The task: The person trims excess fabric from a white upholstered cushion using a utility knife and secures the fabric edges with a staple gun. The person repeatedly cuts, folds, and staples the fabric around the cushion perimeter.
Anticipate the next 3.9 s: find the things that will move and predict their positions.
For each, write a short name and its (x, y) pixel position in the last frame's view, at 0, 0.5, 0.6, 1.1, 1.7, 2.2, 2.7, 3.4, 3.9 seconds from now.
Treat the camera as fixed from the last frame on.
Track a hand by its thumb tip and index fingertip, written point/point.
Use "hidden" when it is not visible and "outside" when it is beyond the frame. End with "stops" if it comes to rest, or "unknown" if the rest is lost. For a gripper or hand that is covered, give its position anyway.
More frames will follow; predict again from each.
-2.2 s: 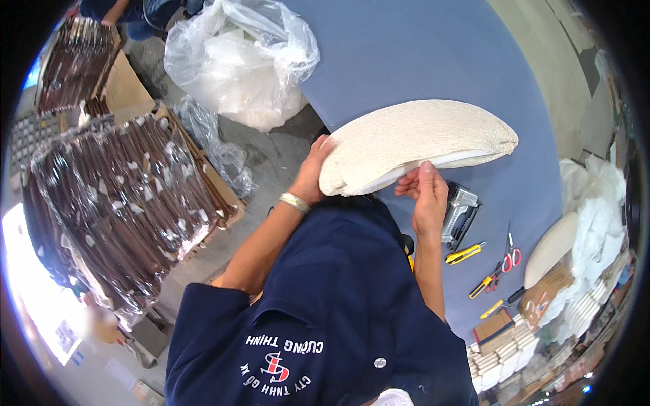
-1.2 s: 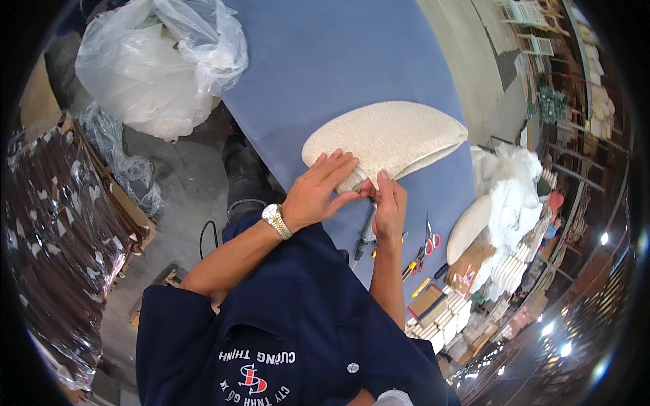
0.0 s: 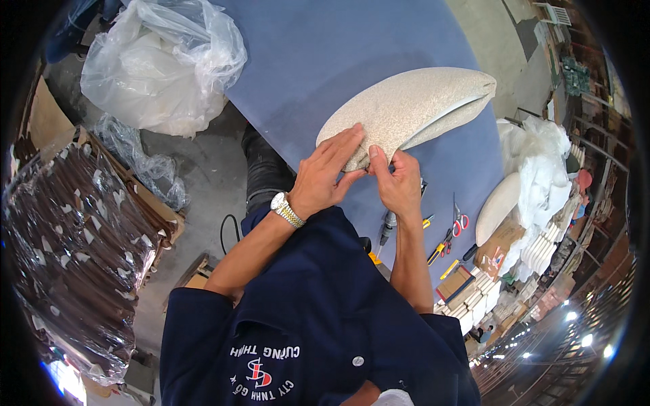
cream upholstered cushion: (406, 110) (406, 106) (405, 107) (406, 99) (404, 93) (415, 109) (409, 114) stops
silver pneumatic staple gun: (390, 219) (390, 219) (390, 219) (390, 219) (390, 219) (402, 189) (404, 208) (389, 205) (382, 190)
left hand: (359, 172)/(363, 135) (356, 164)/(360, 131) (356, 164)/(360, 131) (347, 148)/(337, 112) (344, 137)/(328, 107) (353, 158)/(347, 123) (359, 168)/(355, 131) (344, 175)/(355, 134) (345, 171)/(353, 127)
right hand: (370, 148)/(371, 165) (378, 139)/(372, 160) (376, 141)/(369, 160) (350, 138)/(345, 137) (351, 142)/(338, 132) (394, 198)/(416, 189) (388, 219)/(397, 190) (375, 211)/(384, 175) (371, 204)/(380, 167)

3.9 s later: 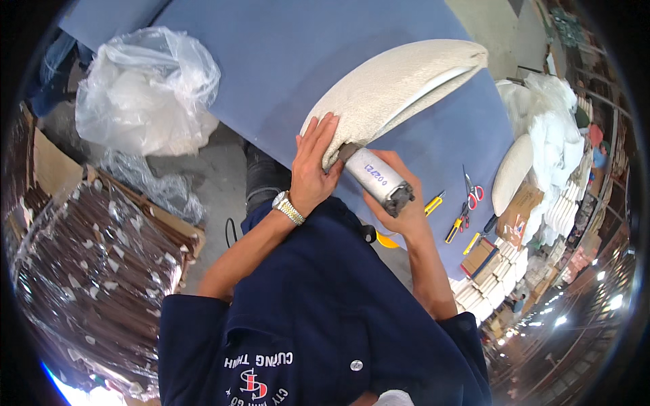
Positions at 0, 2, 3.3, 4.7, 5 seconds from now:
cream upholstered cushion: (390, 91) (355, 163) (356, 159) (358, 151) (358, 153)
silver pneumatic staple gun: (375, 178) (401, 195) stops
left hand: (338, 164)/(334, 119) (402, 100)/(398, 87) (409, 173)/(418, 137) (384, 196)/(406, 177) (390, 193)/(408, 178)
right hand: (366, 194)/(368, 155) (421, 163)/(407, 169) (368, 186)/(395, 172) (414, 174)/(400, 171) (406, 175)/(403, 170)

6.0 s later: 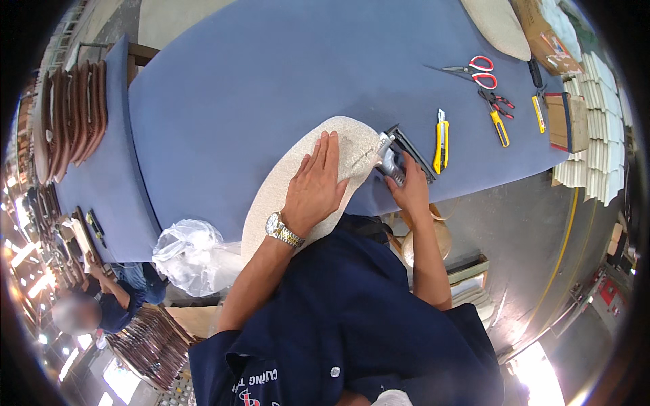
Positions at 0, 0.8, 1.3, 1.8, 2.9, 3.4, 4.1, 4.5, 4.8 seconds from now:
cream upholstered cushion: (303, 183) (302, 174) (301, 168) (321, 196) (330, 182) (329, 181) (330, 182) (324, 183) (322, 191)
silver pneumatic staple gun: (401, 157) (368, 179) (367, 182) (415, 182) (390, 195) (388, 200) (384, 204) (385, 200) (387, 199)
left hand: (341, 180)/(331, 132) (327, 163)/(319, 121) (333, 167)/(318, 126) (343, 134)/(350, 107) (347, 183)/(343, 133) (350, 183)/(344, 132) (348, 187)/(347, 132) (352, 190)/(352, 132) (343, 190)/(336, 135)
right hand: (389, 180)/(406, 150) (364, 197)/(369, 174) (356, 197)/(363, 171) (399, 201)/(402, 189) (381, 211)/(388, 183) (380, 215)/(385, 191) (377, 223)/(382, 196) (375, 213)/(378, 166) (375, 214)/(378, 174)

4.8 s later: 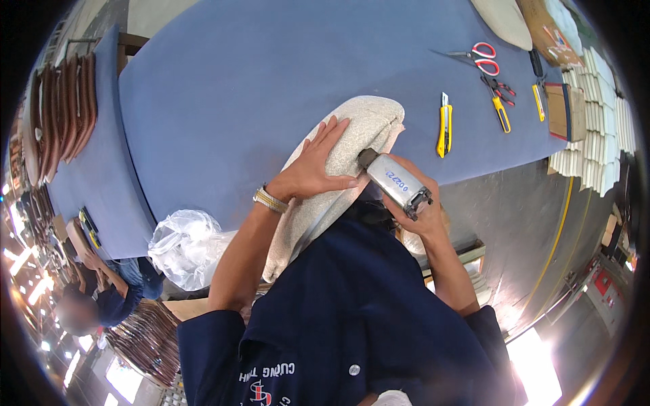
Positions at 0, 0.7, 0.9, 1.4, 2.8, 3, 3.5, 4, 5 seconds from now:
cream upholstered cushion: (327, 175) (333, 161) (333, 161) (332, 160) (326, 180) (329, 176) (330, 168) (329, 166) (336, 163)
silver pneumatic staple gun: (395, 183) (385, 193) (386, 189) (381, 195) (375, 191) (372, 192) (371, 205) (369, 212) (351, 211)
left hand: (349, 173)/(341, 117) (343, 181)/(333, 131) (341, 177)/(333, 125) (345, 183)/(334, 128) (332, 181)/(323, 138) (331, 183)/(317, 140) (332, 190)/(318, 144) (332, 191)/(319, 143) (331, 191)/(312, 139)
right hand: (383, 197)/(386, 157) (377, 207)/(378, 165) (377, 205)/(378, 164) (371, 211)/(372, 167) (364, 205)/(367, 170) (362, 208)/(366, 170) (363, 214)/(360, 178) (359, 223)/(360, 185) (341, 231)/(345, 186)

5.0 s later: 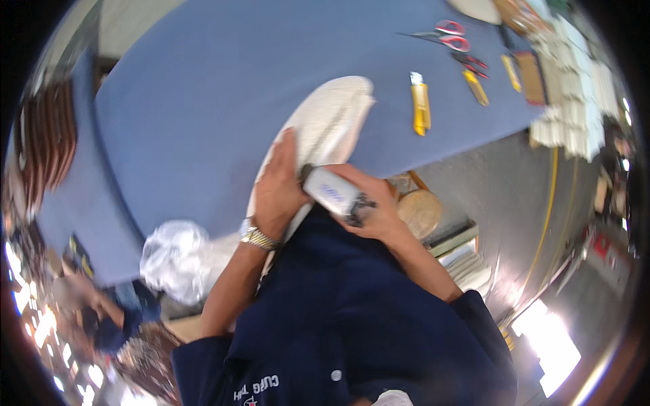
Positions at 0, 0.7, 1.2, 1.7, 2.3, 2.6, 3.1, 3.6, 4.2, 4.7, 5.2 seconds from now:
cream upholstered cushion: (315, 150) (294, 139) (301, 150) (311, 147) (311, 147) (312, 147) (312, 146) (313, 145) (313, 145) (309, 151) (311, 153)
silver pneumatic staple gun: (337, 194) (329, 150) (324, 152) (338, 178) (337, 182) (334, 189) (334, 196) (334, 201) (328, 206) stops
left hand: (315, 179)/(288, 129) (271, 120)/(281, 104) (280, 148)/(296, 116) (296, 169)/(283, 124) (298, 174)/(283, 128) (301, 179)/(286, 130) (301, 180)/(288, 129) (301, 182)/(289, 127) (300, 186)/(282, 129) (312, 204)/(297, 127) (298, 202)/(280, 148)
right hand: (330, 216)/(327, 170) (320, 172)/(324, 135) (317, 179)/(323, 131) (333, 198)/(333, 149) (333, 202)/(331, 155) (331, 205)/(325, 161) (332, 211)/(326, 169) (330, 223)/(323, 171) (321, 226)/(316, 178) (317, 227)/(311, 178) (319, 225)/(316, 182)

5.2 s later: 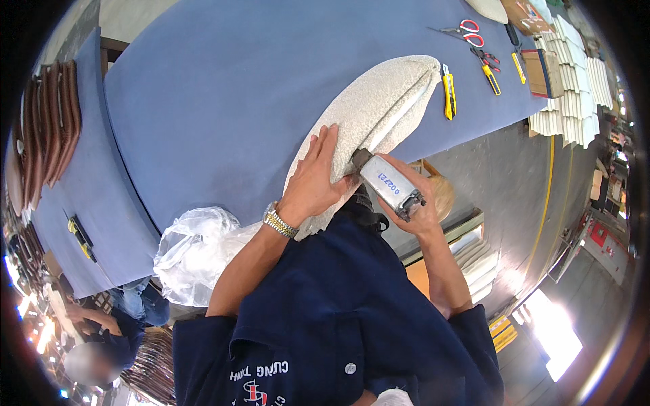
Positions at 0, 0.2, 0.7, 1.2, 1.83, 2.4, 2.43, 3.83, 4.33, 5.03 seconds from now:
silver pneumatic staple gun: (389, 183) (387, 190) (386, 192) (378, 195) (378, 198) (375, 203) (375, 204) (371, 220) (368, 218) (365, 221)
left hand: (349, 180)/(331, 126) (348, 180)/(331, 126) (340, 183)/(330, 127) (346, 183)/(330, 128) (345, 187)/(335, 122) (343, 198)/(321, 146) (343, 198)/(320, 146) (334, 202)/(321, 146) (343, 208)/(325, 146) (330, 207)/(307, 157)
right hand: (379, 199)/(379, 157) (380, 203)/(378, 163) (377, 213)/(377, 164) (371, 213)/(368, 166) (370, 214)/(366, 174) (368, 219)/(367, 180) (368, 219)/(367, 180) (364, 235)/(361, 193) (361, 233)/(357, 193) (358, 231)/(356, 199)

